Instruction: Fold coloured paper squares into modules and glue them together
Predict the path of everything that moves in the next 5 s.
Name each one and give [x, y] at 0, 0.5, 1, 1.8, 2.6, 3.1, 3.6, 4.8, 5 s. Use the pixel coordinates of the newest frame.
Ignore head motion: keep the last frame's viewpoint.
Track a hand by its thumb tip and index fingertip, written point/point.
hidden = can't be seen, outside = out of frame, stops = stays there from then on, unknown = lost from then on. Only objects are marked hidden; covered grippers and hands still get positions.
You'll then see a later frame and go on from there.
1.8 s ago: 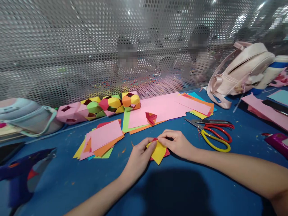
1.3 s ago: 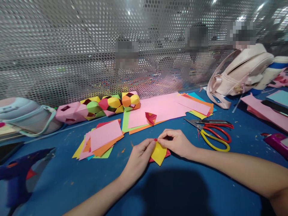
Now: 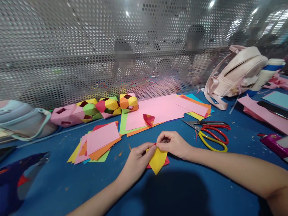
yellow and red folded paper modules: [158, 159] [157, 160] [155, 154] [152, 150] [153, 152] [155, 153] [154, 154] [152, 156] [151, 154]
left hand: [157, 147]/[161, 150] [158, 147]/[160, 152] [154, 144]/[155, 148] [154, 144]/[150, 141] [154, 146]/[153, 147] [154, 147]/[155, 150] [154, 147]/[154, 150] [152, 149]/[152, 152] [150, 149]/[151, 150]
right hand: [158, 147]/[158, 146] [156, 146]/[156, 147] [156, 141]/[156, 143] [156, 145]/[157, 147] [157, 145]/[158, 145] [156, 148]/[155, 148] [156, 148]/[156, 150] [155, 152]/[153, 152] [157, 150]/[154, 149]

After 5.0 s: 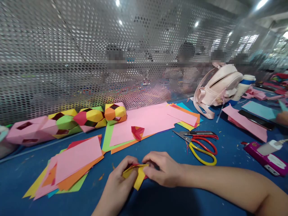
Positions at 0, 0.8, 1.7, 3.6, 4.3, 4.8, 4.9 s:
yellow and red folded paper modules: [139, 175] [142, 171] [144, 174] hidden [155, 173] [156, 182] [157, 179]
blue hot glue gun: outside outside outside [87, 195] [170, 147] [166, 154] [167, 153]
left hand: [138, 168]/[139, 169] [141, 166]/[142, 165] [142, 162]/[143, 165] unknown
right hand: [145, 169]/[142, 168] [147, 162]/[145, 168] [147, 159]/[150, 170] outside [162, 160]/[163, 159] [159, 167]/[161, 162] [160, 165]/[161, 162]

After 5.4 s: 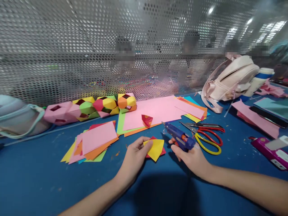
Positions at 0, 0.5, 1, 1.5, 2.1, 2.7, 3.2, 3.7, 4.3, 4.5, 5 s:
blue hot glue gun: [180, 137] [175, 154] [173, 157] [173, 155] stops
right hand: [171, 146]/[172, 143] [172, 161]/[175, 162] [172, 163]/[174, 164] [172, 162]/[174, 163] [173, 161]/[176, 163] [173, 159]/[177, 163] [173, 161]/[176, 164] [173, 161]/[176, 163] [174, 160]/[177, 163] stops

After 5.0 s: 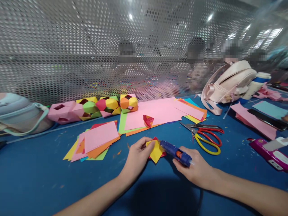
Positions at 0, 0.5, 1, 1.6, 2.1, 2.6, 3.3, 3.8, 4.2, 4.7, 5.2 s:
yellow and red folded paper modules: [156, 151] [156, 150] [152, 142] [152, 161] [147, 167] [145, 168] [145, 174] [147, 168] [146, 164] [145, 168] [147, 173]
blue hot glue gun: [176, 154] [177, 153] [182, 137] [178, 141] stops
left hand: [157, 141]/[157, 144] [157, 142]/[158, 145] [150, 135]/[150, 137] [151, 150]/[151, 152] [145, 155]/[147, 156] [143, 155]/[144, 160] [147, 159]/[147, 164] [144, 161]/[143, 164] [144, 161]/[136, 167] [145, 157]/[145, 161] [148, 160]/[151, 161]
right hand: [175, 160]/[179, 163] [174, 159]/[179, 163] [177, 145]/[179, 147] [177, 168]/[174, 162] [152, 157]/[152, 157] [152, 158]/[149, 161] [148, 160]/[147, 160] [147, 161]/[145, 158] [149, 159]/[147, 154] [147, 159]/[147, 158] [148, 157]/[147, 161]

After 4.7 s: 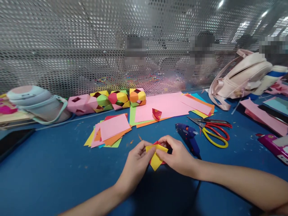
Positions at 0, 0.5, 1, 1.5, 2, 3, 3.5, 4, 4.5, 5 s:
yellow and red folded paper modules: [157, 155] [159, 160] [159, 162] [154, 150] [154, 149] [155, 153] [155, 153] [154, 152] [155, 154] [154, 151]
blue hot glue gun: [188, 134] [188, 134] [188, 134] [188, 134] [185, 134] [174, 153] [175, 153] [175, 153] [174, 155] [182, 145]
left hand: [157, 146]/[156, 150] [159, 149]/[161, 151] [160, 150]/[162, 153] [154, 142]/[154, 144] [153, 139]/[155, 141] [155, 144]/[157, 145] [155, 144]/[157, 146] [154, 142]/[157, 145] [156, 144]/[157, 146] [154, 142]/[155, 144]
right hand: [158, 149]/[158, 147] [160, 146]/[159, 150] [159, 147]/[159, 152] [207, 134]/[204, 123] [183, 141]/[181, 139] [178, 157]/[177, 156] [179, 158]/[177, 155] [179, 159]/[178, 156] [178, 160]/[177, 157] [179, 151]/[179, 154]

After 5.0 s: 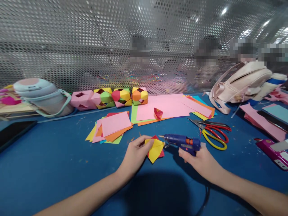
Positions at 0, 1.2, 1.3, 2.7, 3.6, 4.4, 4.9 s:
yellow and red folded paper modules: [155, 149] [158, 158] [158, 159] [161, 163] [159, 156] [158, 158] [157, 155]
blue hot glue gun: [184, 143] [188, 135] stops
left hand: [155, 140]/[156, 143] [158, 147]/[158, 148] [158, 148]/[159, 149] [160, 153]/[160, 154] [160, 148]/[160, 149] [160, 149]/[161, 150] [160, 148]/[159, 149]
right hand: [179, 150]/[180, 154] [163, 152]/[165, 147] [161, 150]/[163, 147] [162, 152]/[160, 156] [162, 147]/[162, 152] [162, 149]/[160, 151] [161, 148]/[161, 150]

